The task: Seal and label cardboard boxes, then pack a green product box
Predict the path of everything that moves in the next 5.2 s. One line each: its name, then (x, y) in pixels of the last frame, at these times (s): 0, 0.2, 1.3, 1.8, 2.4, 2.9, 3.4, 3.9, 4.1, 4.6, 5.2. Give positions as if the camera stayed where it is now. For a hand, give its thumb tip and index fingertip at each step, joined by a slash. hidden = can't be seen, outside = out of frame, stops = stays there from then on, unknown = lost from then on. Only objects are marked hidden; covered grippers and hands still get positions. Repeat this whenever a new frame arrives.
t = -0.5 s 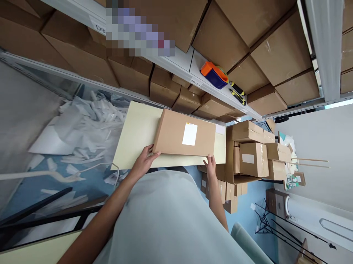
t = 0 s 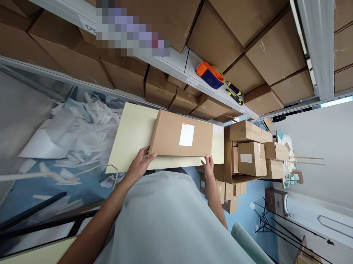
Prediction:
flat cardboard box with white label: (183, 135) (182, 135) (168, 133) (167, 133) (171, 130) stops
orange and blue tape dispenser: (210, 75) (210, 75) (210, 75) (210, 75) (210, 75) (206, 73) (214, 91) (205, 140) (206, 148) (210, 157) (211, 170)
right hand: (208, 155)/(205, 153) (207, 155)/(205, 153) (202, 142)/(204, 139) (194, 147)/(197, 145) (201, 104)/(202, 101) (208, 85)/(208, 75) (211, 100)/(213, 93) (200, 148)/(200, 142) (200, 156)/(197, 151) (206, 168)/(204, 159) (209, 178)/(207, 175)

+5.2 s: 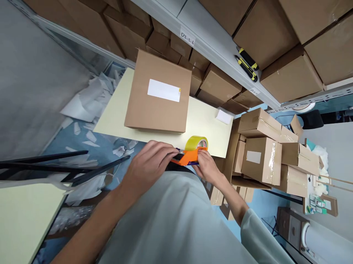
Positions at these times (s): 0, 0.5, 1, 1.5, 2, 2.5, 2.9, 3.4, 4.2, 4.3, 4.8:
flat cardboard box with white label: (160, 94) (160, 94) (160, 94) (160, 94) (160, 94) (157, 86) (165, 88) (173, 92) (176, 96) (176, 98) (176, 108)
orange and blue tape dispenser: (191, 153) (199, 159) (188, 143) (189, 139) (185, 141) (186, 144) (189, 143) (199, 134) (193, 143) (190, 144) (206, 144)
left hand: (172, 153)/(178, 155) (143, 157)/(146, 158) (125, 134)/(125, 135) (130, 131)/(129, 129) (126, 128)/(108, 124) (137, 114)/(125, 115) (135, 111)/(126, 112) (140, 100)/(132, 104) (191, 114)/(190, 100) (190, 117)/(191, 103) (183, 128)/(186, 116)
right hand: (190, 164)/(188, 160) (198, 170)/(200, 167) (189, 151)/(191, 148) (189, 147)/(191, 144) (184, 150)/(187, 146) (184, 152)/(187, 150) (192, 150)/(190, 148) (202, 141)/(200, 140) (198, 149)/(194, 149) (195, 150)/(191, 150) (211, 148)/(207, 148)

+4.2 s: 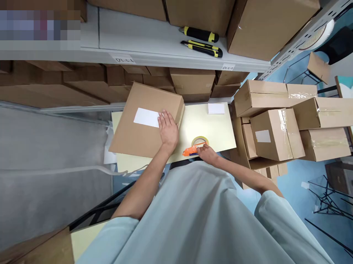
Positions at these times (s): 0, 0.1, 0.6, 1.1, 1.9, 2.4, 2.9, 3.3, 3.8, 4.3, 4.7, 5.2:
flat cardboard box with white label: (148, 121) (148, 123) (150, 133) (143, 145) (139, 140) (141, 135) (145, 132) (145, 129) (143, 129) (141, 131) (144, 134) (115, 136)
orange and blue tape dispenser: (196, 148) (193, 150) (208, 143) (208, 127) (210, 135) (200, 148) (209, 124) (202, 125) (202, 130) (202, 133) (209, 117) (144, 38)
left hand: (177, 125)/(169, 112) (178, 128)/(171, 115) (177, 142)/(174, 130) (163, 161)/(166, 149) (180, 125)/(168, 112) (180, 139)/(179, 126) (179, 148)/(184, 134) (188, 143)/(187, 133) (188, 139)/(188, 133) (187, 140)/(189, 133) (192, 142)/(192, 135) (158, 87)/(145, 55)
right hand: (202, 152)/(199, 152) (199, 154)/(197, 155) (214, 146)/(211, 147) (215, 131)/(213, 130) (216, 139)/(213, 137) (207, 150)/(203, 149) (215, 129)/(210, 125) (205, 132)/(204, 126) (202, 137)/(203, 134) (201, 137)/(203, 134) (207, 120)/(213, 116) (150, 59)/(155, 44)

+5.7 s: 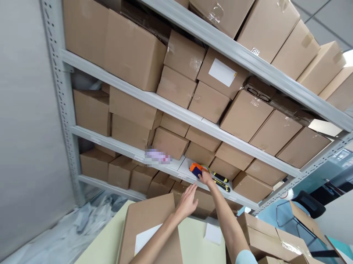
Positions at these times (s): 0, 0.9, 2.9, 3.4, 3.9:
flat cardboard box with white label: (152, 233) (172, 229) (165, 247) stops
left hand: (194, 200)/(198, 185) outside/(167, 245) (128, 241)/(128, 240) unknown
right hand: (199, 175)/(199, 172) outside (217, 244)/(207, 235) (209, 253)/(204, 246) (204, 254)/(203, 247)

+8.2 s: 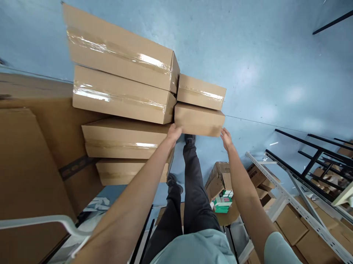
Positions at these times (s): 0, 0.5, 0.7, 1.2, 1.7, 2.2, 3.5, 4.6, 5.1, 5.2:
left hand: (185, 128)/(181, 125) (180, 181)/(180, 174) outside outside outside outside outside (219, 198)/(220, 197) (214, 191)/(214, 191) (214, 191)/(214, 191)
right hand: (220, 129)/(220, 128) (211, 169)/(212, 160) (181, 255)/(191, 205) unknown

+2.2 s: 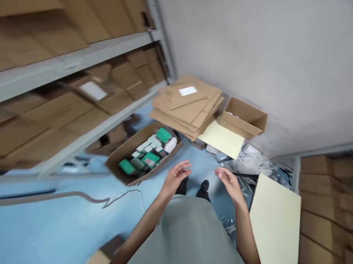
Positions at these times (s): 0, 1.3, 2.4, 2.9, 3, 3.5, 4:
pale green product box: hidden (160, 150) (160, 150) (160, 152) (159, 153) (158, 154) (147, 154)
left hand: (190, 172)/(189, 163) (85, 181)/(93, 181) (142, 165)/(142, 165) (152, 161)/(152, 160) (153, 161)/(153, 161) (146, 162)/(147, 162) (120, 158)/(124, 160)
right hand: (219, 174)/(216, 170) (101, 149)/(112, 150) (147, 154)/(151, 150) (153, 153)/(155, 150) (153, 153)/(155, 150) (151, 151)/(156, 149) (147, 147)/(150, 147)

